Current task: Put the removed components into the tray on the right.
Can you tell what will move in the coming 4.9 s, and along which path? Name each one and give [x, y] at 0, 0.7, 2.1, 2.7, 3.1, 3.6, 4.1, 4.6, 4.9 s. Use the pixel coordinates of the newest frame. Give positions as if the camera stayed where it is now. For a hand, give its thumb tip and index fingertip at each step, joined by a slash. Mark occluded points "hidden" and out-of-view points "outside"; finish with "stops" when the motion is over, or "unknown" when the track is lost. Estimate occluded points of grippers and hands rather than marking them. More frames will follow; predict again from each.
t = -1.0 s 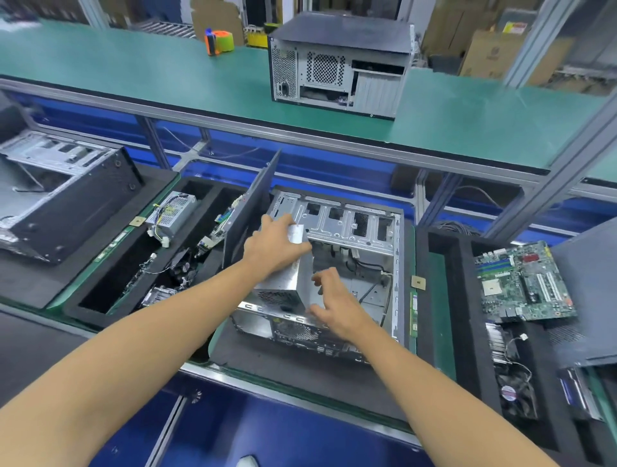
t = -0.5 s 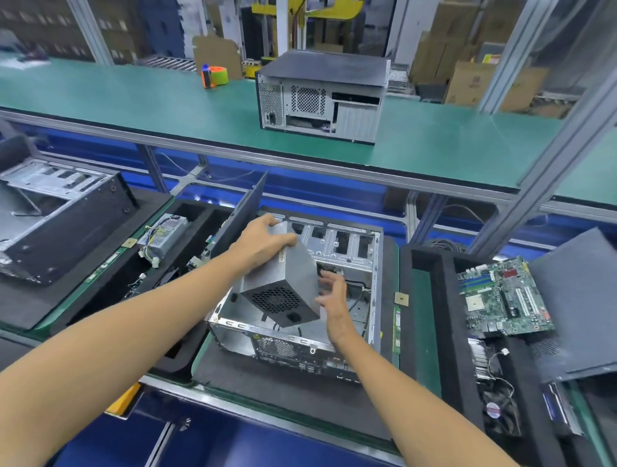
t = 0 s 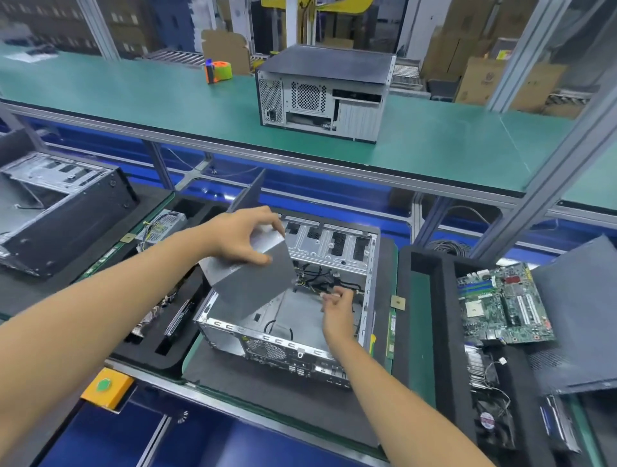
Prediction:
grey power supply unit with cables: [251, 272] [232, 270] [245, 234] [252, 220] [268, 203] [385, 232] [447, 286] [437, 306] [435, 311]
left hand: [270, 258]/[282, 237] [227, 284]/[261, 271] [250, 219]/[253, 196] [259, 204]/[259, 180] [257, 175]/[256, 152] [396, 205]/[380, 188] [479, 268]/[457, 251] [467, 285]/[447, 271] [463, 294]/[448, 279]
right hand: [328, 302]/[331, 290] [297, 321]/[308, 285] [336, 202]/[319, 195] [361, 189]/[341, 174] [404, 182]/[384, 154] [455, 225]/[459, 194] [484, 273]/[491, 265] [467, 294]/[460, 292] [461, 305]/[457, 291]

